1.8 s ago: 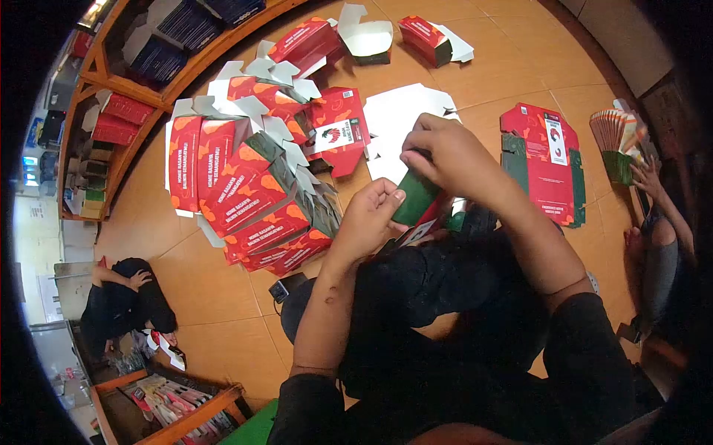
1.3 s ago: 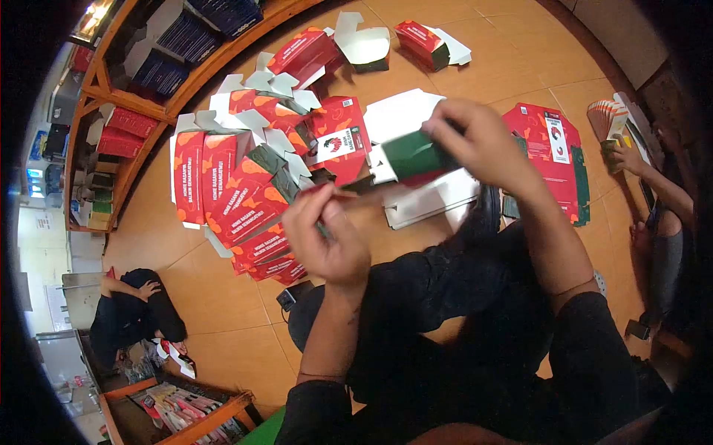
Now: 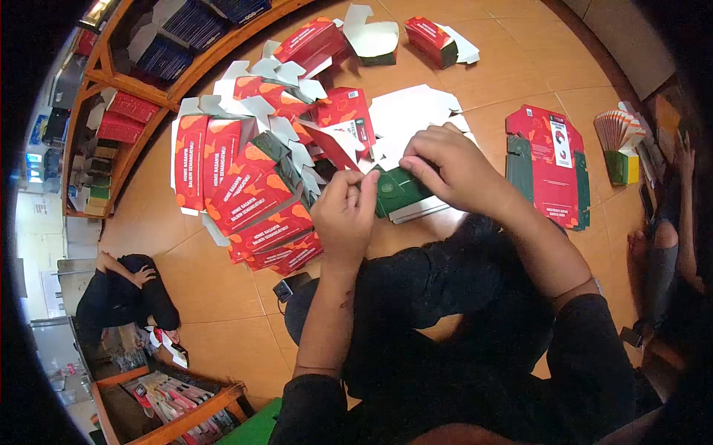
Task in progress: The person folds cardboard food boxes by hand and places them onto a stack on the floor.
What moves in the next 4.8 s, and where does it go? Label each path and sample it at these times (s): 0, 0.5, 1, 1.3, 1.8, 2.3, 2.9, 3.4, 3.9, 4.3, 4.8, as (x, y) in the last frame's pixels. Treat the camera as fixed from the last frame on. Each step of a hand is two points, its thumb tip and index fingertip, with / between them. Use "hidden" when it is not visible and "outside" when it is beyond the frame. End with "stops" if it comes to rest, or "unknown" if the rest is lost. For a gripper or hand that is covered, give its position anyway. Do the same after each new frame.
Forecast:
red and green cardboard food box: (384, 178) (375, 171) (413, 164) (424, 203) (423, 200) (428, 203) (440, 212) (438, 211) (442, 203) (391, 142) (395, 155)
left hand: (371, 175)/(360, 182) (386, 180)/(382, 180) (337, 161)/(349, 167) (428, 200)/(415, 176) (382, 175)/(388, 175) (397, 176)/(388, 176) (434, 199)/(417, 195) (429, 198)/(416, 193) (435, 206)/(421, 207) (373, 171)/(368, 178) (370, 167)/(365, 176)
right hand: (408, 165)/(416, 163) (404, 177)/(410, 173) (471, 157)/(465, 147) (434, 197)/(432, 188) (439, 173)/(444, 175) (432, 184)/(444, 187) (439, 205)/(444, 202) (436, 205)/(441, 201) (449, 193)/(416, 177) (445, 116)/(437, 101) (420, 125)/(424, 118)

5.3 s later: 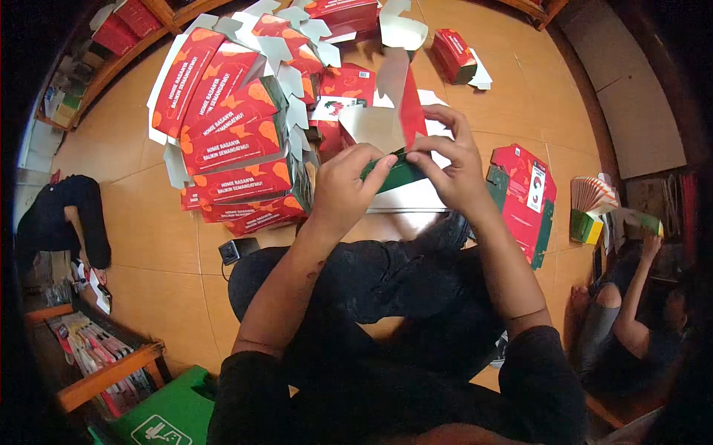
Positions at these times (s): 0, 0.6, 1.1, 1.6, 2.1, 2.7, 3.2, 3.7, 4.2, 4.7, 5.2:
red and green cardboard food box: (388, 128) (405, 114) (396, 152) (406, 148) (390, 141) (405, 52) stops
red and green cardboard food box: (410, 195) (410, 195) (410, 195) (410, 195) (410, 195) (410, 195) (399, 148) (396, 145) (431, 98) (395, 199) (397, 204)
left hand: (390, 159)/(378, 163) (334, 133)/(311, 108) (351, 128)/(355, 132) (363, 131)/(378, 135) (353, 128)/(352, 128) (333, 128)/(341, 138) (323, 129)/(333, 128) (313, 126)/(325, 124) (343, 124)/(314, 101) (405, 192)/(409, 200) (412, 178)/(416, 192)
right hand: (410, 158)/(410, 149) (469, 127)/(473, 122) (466, 122)/(446, 116) (466, 112)/(450, 107) (438, 144)/(435, 136) (451, 123)/(454, 113) (379, 211)/(370, 189) (395, 159)/(395, 160) (494, 97)/(489, 91) (471, 106)/(459, 112) (418, 154)/(426, 147)

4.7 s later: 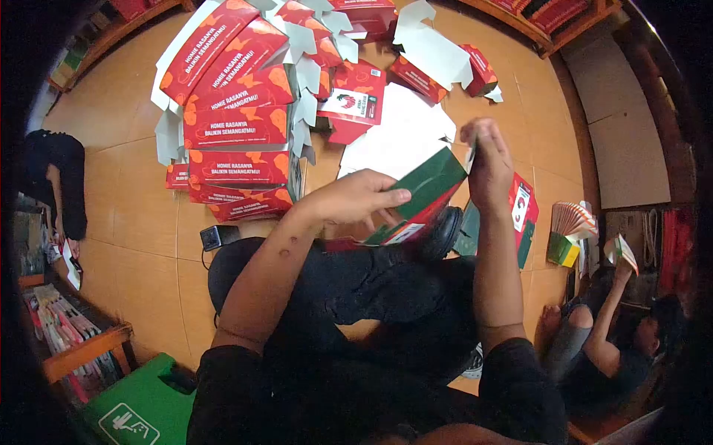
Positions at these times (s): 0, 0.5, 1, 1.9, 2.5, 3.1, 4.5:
red and green cardboard food box: (414, 198) (417, 203) (411, 211) (429, 177) (418, 171) (419, 181) (439, 214)
left hand: (408, 196)/(407, 204) (414, 183)/(416, 197) (404, 185)/(413, 196) (404, 169)/(395, 171) (392, 160)/(382, 156) (399, 169)/(398, 171) (409, 198)/(402, 175)
right hand: (481, 123)/(468, 127) (424, 161)/(433, 155) (420, 183)/(415, 177) (446, 155)/(439, 158) (431, 161)/(426, 162) (426, 168)/(424, 169) (433, 196)/(420, 154)

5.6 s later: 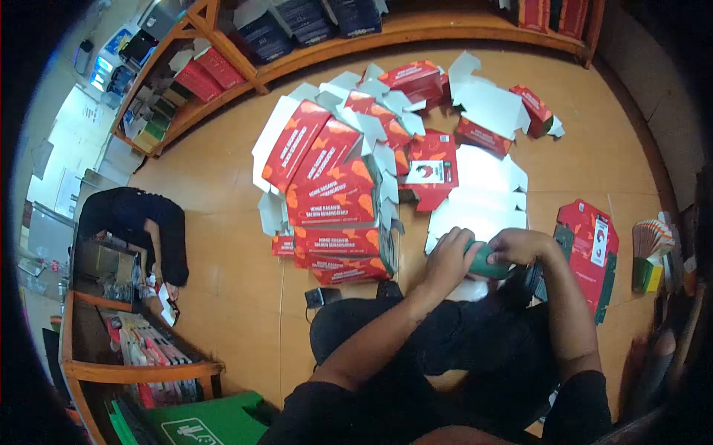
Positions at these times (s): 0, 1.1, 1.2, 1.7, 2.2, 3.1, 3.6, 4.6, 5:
red and green cardboard food box: (486, 260) (492, 262) (491, 259) (491, 244) (483, 199) (482, 204) (466, 207) (485, 209) (477, 226)
left hand: (480, 246)/(472, 241) (483, 249)/(478, 243) (483, 247)/(477, 241) (483, 241)/(470, 245) (459, 220)/(448, 225) (452, 213)/(443, 223) (463, 226)/(452, 233) (418, 198)/(423, 181) (432, 204)/(436, 194)
right hand: (490, 261)/(494, 258) (489, 260)/(493, 258) (492, 261)/(495, 258) (506, 240)/(507, 235) (526, 185)/(522, 166) (522, 184)/(517, 185) (481, 220)/(479, 207) (532, 182)/(523, 176) (520, 194)/(509, 188)

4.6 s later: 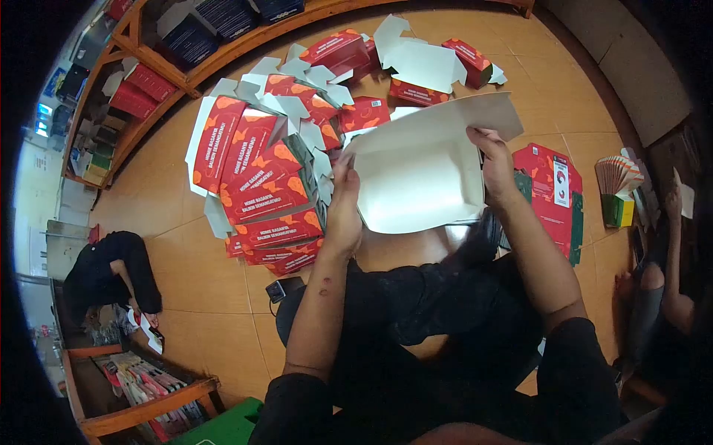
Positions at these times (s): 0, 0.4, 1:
red and green cardboard food box: (421, 167) (416, 187) (425, 75)
left hand: (345, 169)/(350, 151) (360, 173)/(366, 161) (336, 169)/(347, 164)
right hand: (470, 131)/(460, 126) (457, 145)/(446, 141) (467, 76)/(452, 89)

